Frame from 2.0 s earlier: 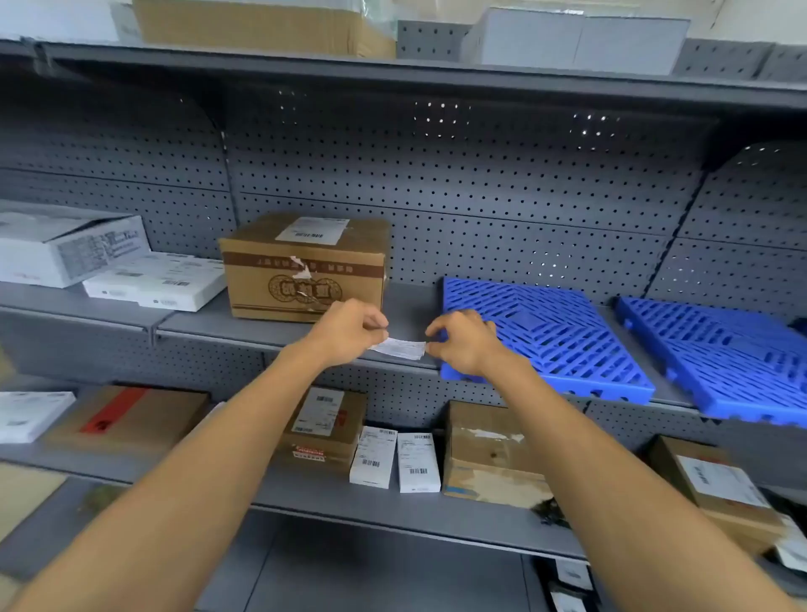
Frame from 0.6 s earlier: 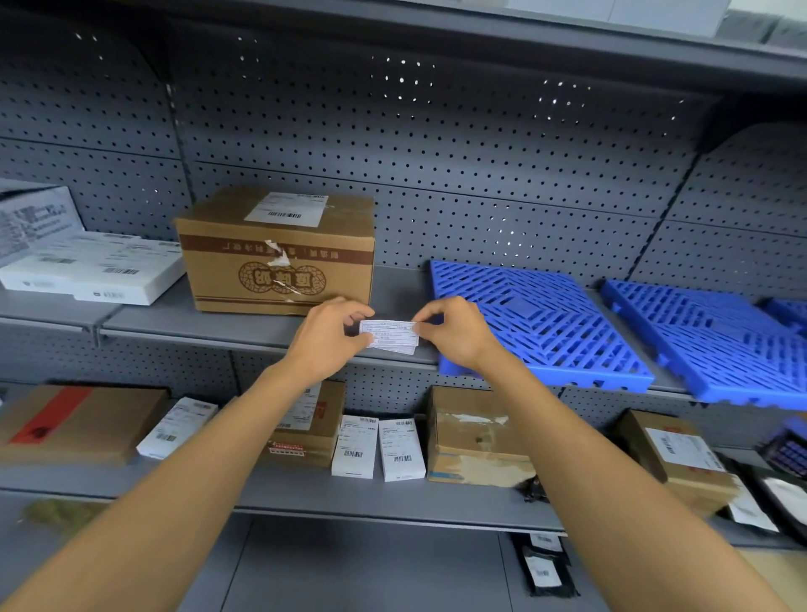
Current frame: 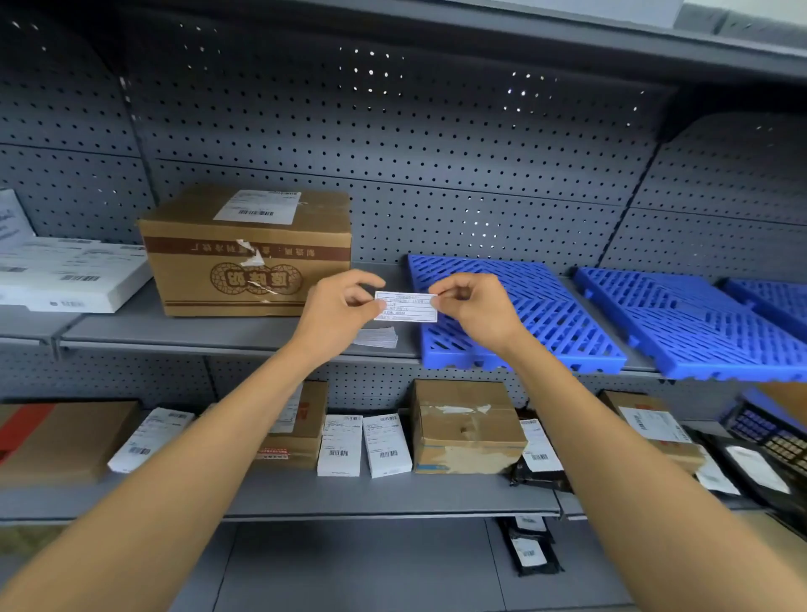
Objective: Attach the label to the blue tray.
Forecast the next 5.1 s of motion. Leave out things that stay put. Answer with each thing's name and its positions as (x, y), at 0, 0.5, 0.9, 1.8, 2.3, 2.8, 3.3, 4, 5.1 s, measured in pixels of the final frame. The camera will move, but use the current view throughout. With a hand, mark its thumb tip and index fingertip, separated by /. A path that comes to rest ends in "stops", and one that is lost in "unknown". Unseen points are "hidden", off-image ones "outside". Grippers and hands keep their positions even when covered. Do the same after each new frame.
white paper label: (406, 307) (498, 320) (524, 337) stops
white paper label: (375, 336) (375, 336) (375, 336) (375, 336) (375, 336) (375, 336) (365, 337) (368, 335) (547, 322)
left hand: (383, 303)/(384, 289) (471, 309)/(474, 310) (501, 326)/(502, 322) (497, 321)/(497, 317) (433, 301)/(433, 298) (349, 318)/(341, 300) (347, 333)/(341, 322) (343, 332)/(343, 330) (522, 313)/(521, 312)
right hand: (436, 302)/(432, 300) (526, 311)/(527, 302) (548, 329)/(541, 322) (552, 331)/(541, 319) (478, 301)/(469, 284) (384, 319)/(378, 305) (382, 333)/(383, 320) (385, 322)/(380, 324) (572, 321)/(569, 320)

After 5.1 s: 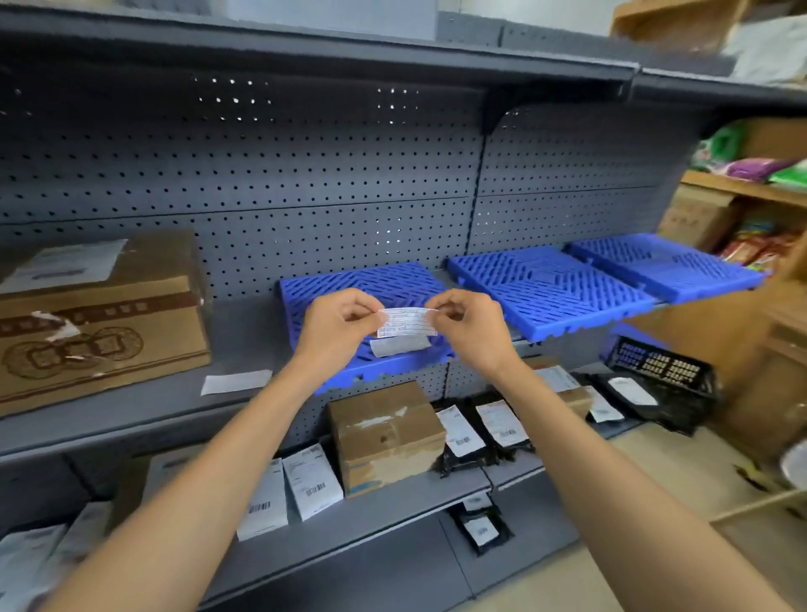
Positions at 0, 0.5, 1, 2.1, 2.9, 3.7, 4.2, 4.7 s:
white paper label: (407, 322) (580, 316) (619, 309) (586, 301) stops
left hand: (383, 319)/(381, 318) (552, 308)/(552, 307) (590, 304)/(595, 297) (567, 301)/(569, 296) (570, 303)/(574, 304) (543, 308)/(539, 308) (412, 388)/(413, 388) (254, 499)/(253, 482)
right hand: (431, 315)/(428, 315) (602, 311)/(599, 312) (641, 300)/(635, 302) (599, 293)/(595, 293) (595, 300)/(591, 302) (569, 297)/(561, 299) (449, 358)/(444, 360) (298, 442)/(286, 450)

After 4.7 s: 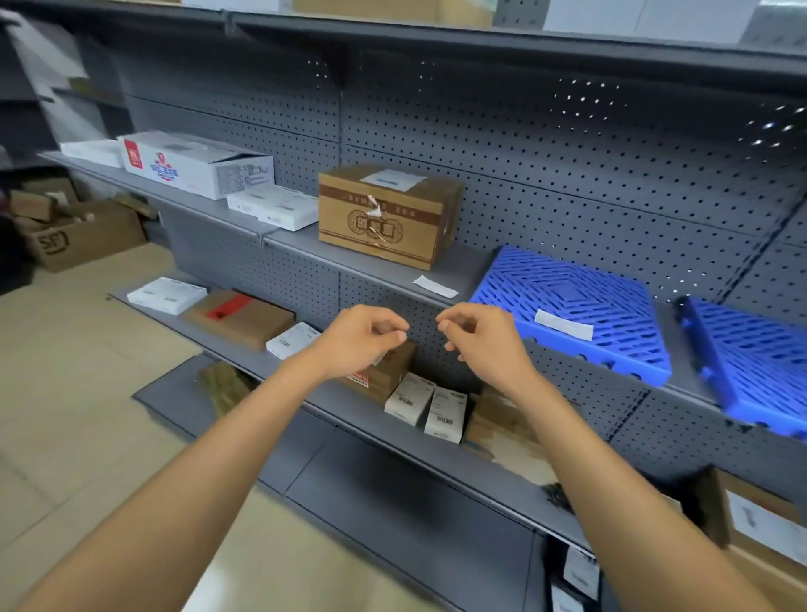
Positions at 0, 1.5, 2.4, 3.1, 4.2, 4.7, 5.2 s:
white paper label: (435, 286) (435, 285) (445, 263) (623, 304) outside outside outside
left hand: (406, 333)/(410, 328) (427, 281)/(427, 275) (433, 261)/(437, 264) (604, 293)/(606, 293) outside outside outside
right hand: (444, 320)/(436, 321) (448, 294)/(451, 294) (471, 274)/(468, 265) (658, 327)/(663, 324) outside outside outside

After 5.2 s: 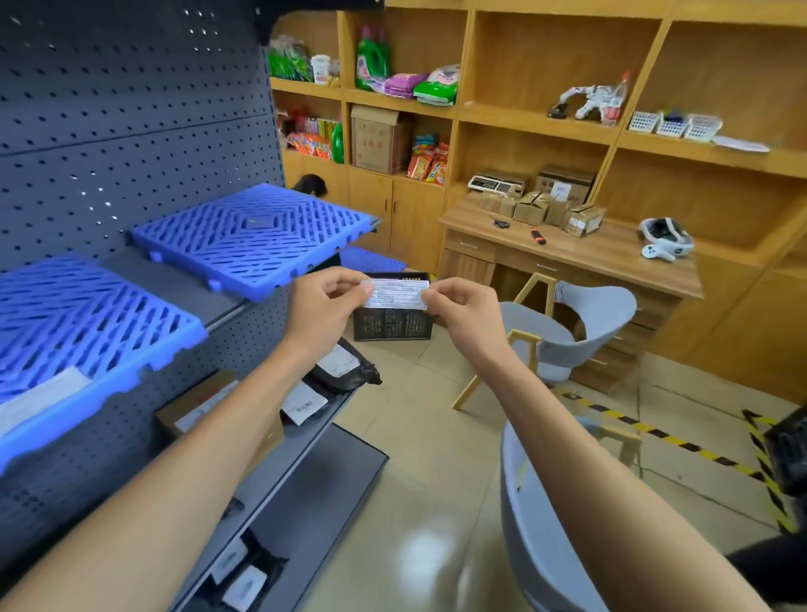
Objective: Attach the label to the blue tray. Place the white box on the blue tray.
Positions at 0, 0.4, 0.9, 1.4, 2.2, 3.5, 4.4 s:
white paper label: (396, 293) (394, 270) (325, 227) (305, 223) (311, 234) (322, 237) hidden
left hand: (369, 286)/(371, 285) (367, 268)/(371, 268) (303, 232)/(303, 225) (279, 239)/(281, 232) (288, 250)/(286, 241) (105, 348)/(110, 339) unknown
right hand: (425, 291)/(422, 300) (417, 269)/(414, 278) (346, 220)/(347, 227) (316, 219)/(320, 227) (318, 231)/(314, 228) (124, 298)/(116, 314) unknown

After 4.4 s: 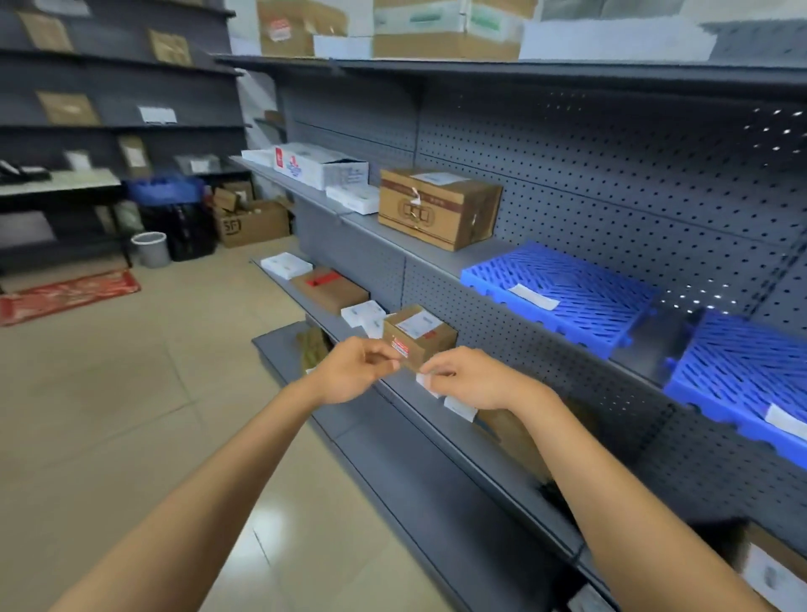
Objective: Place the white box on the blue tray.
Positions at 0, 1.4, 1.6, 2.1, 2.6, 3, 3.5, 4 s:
left hand: (399, 366)/(402, 366) (229, 255)/(233, 255) (231, 247)/(235, 246) (271, 214)/(274, 213) (320, 202)/(323, 200) (336, 187)/(342, 185) (342, 198)/(353, 185) (344, 200)/(357, 188)
right hand: (424, 383)/(419, 374) (248, 258)/(244, 258) (248, 251)/(245, 251) (287, 214)/(284, 213) (336, 196)/(334, 196) (351, 188)/(350, 187) (351, 205)/(370, 189) (352, 206)/(372, 194)

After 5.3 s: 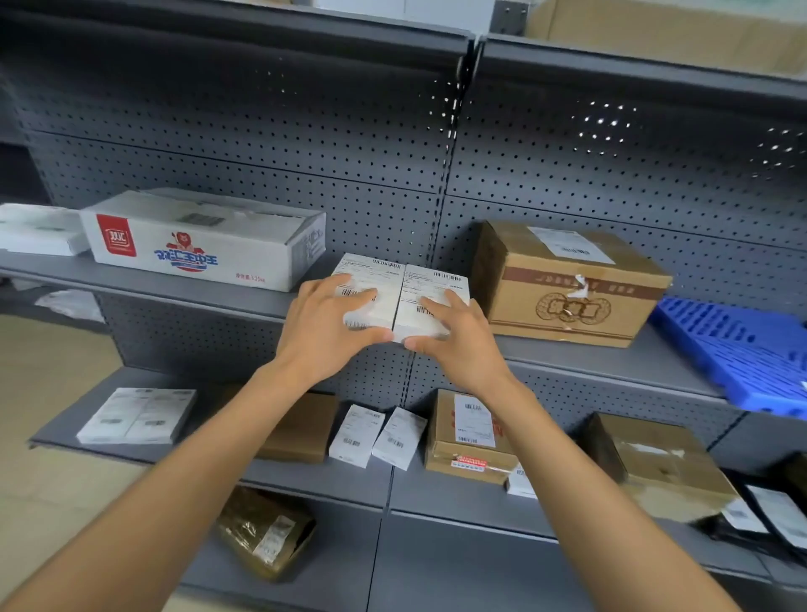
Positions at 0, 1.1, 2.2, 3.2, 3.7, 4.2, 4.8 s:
small white box with barcode: (367, 293) (736, 422) (779, 337) (742, 325) (733, 327) (733, 327) hidden
small white box with barcode: (431, 304) outside outside outside outside outside hidden
left hand: (391, 331)/(371, 289) outside/(762, 425) outside/(798, 334) (792, 360)/(747, 313) (743, 353)/(726, 328) (595, 405)/(581, 383) (292, 525)/(284, 515)
right hand: (405, 339)/(425, 294) outside outside outside outside/(806, 336) (659, 396)/(644, 368) (364, 546)/(344, 497)

